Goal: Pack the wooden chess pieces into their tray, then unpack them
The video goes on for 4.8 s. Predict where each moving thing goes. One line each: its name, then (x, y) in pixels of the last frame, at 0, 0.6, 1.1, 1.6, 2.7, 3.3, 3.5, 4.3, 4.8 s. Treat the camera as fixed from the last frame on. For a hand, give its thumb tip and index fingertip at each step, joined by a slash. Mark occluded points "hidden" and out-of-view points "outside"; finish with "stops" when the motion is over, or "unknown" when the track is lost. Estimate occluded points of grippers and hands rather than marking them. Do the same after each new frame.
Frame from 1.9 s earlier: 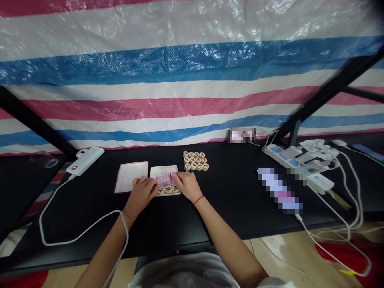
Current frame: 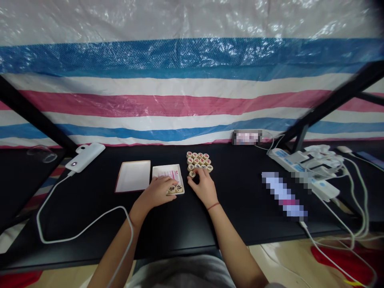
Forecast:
round wooden chess piece: hidden hidden (173, 187) (200, 171) (200, 175) (200, 175) hidden hidden hidden
round wooden chess piece: hidden hidden hidden (162, 172) (182, 179) (186, 180) (187, 181) (199, 174) (198, 173)
left hand: (175, 197)/(178, 184) (167, 186)/(165, 191) (171, 178)/(171, 178) (166, 173)/(167, 171) (180, 181)/(184, 175) (182, 185)/(186, 181) (185, 185)/(189, 180) (177, 194)/(180, 181) (176, 193)/(180, 184)
right hand: (192, 176)/(193, 174) (172, 193)/(179, 182) (175, 190)/(178, 175) (199, 175)/(198, 167) (184, 181)/(183, 177) (183, 185)/(184, 177) (186, 183)/(187, 176) (198, 177)/(198, 173) (198, 177)/(198, 173)

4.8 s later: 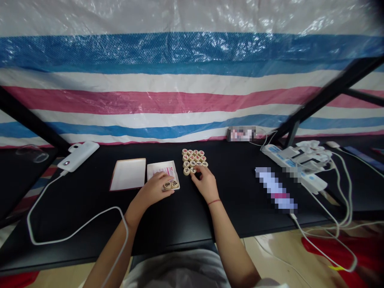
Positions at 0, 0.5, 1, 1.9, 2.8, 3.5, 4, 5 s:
round wooden chess piece: hidden hidden hidden (176, 182) (203, 173) (201, 175) hidden hidden
round wooden chess piece: (167, 185) hidden hidden hidden (163, 168) (178, 183) (202, 174) (200, 171)
left hand: (172, 190)/(175, 181) (169, 181)/(166, 183) (169, 182)/(168, 186) (172, 175)/(172, 175) (168, 172)/(164, 163) (176, 186)/(181, 181) (175, 192)/(175, 178) (176, 187)/(180, 182)
right hand: (193, 173)/(193, 169) (174, 181)/(173, 186) (176, 180)/(175, 186) (175, 183)/(173, 178) (203, 176)/(204, 175) (179, 188)/(180, 183) (204, 178)/(203, 175) (180, 189)/(177, 182)

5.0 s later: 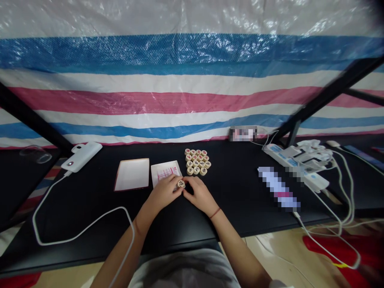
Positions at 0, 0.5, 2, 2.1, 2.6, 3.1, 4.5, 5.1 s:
white square box tray: (166, 176) (167, 175) (168, 176) (167, 176) (165, 175) (165, 176) (171, 165) (172, 165)
folded red-and-white chessboard sheet: (166, 174) (166, 174) (166, 174) (166, 174) (168, 173) (165, 173) (205, 186) (205, 186)
round wooden chess piece: (181, 184) (181, 176) (212, 171) stops
round wooden chess piece: hidden (187, 180) (212, 174) hidden hidden hidden hidden hidden
left hand: (180, 187)/(185, 182) (182, 180)/(183, 172) (183, 187)/(184, 182) (182, 186)/(184, 183) (163, 171)/(163, 169) (153, 175)/(155, 166) (163, 164)/(161, 162) (171, 179)/(167, 190)
right hand: (185, 189)/(181, 182) (188, 184)/(187, 177) (213, 174)/(213, 170) (211, 173)/(211, 169) (176, 173)/(172, 170) (166, 171)/(167, 168) (168, 195)/(169, 194) (170, 193)/(174, 196)

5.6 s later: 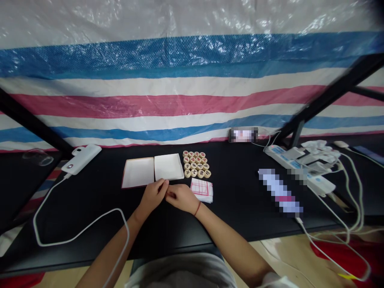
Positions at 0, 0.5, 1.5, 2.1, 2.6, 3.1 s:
white square box tray: (169, 167) (169, 167) (169, 167) (169, 172) (169, 181) (169, 180)
folded red-and-white chessboard sheet: (202, 190) (202, 190) (202, 190) (202, 194) (198, 189) (169, 182)
left hand: (167, 182)/(162, 192) (165, 181)/(163, 191) (172, 192)/(156, 199) (166, 185)/(170, 186) (170, 188)/(171, 185) (154, 170)/(157, 168)
right hand: (167, 195)/(170, 199) (166, 195)/(170, 198) (167, 197)/(170, 199) (199, 206)/(196, 199) (203, 194)/(200, 196) (162, 192)/(165, 190)

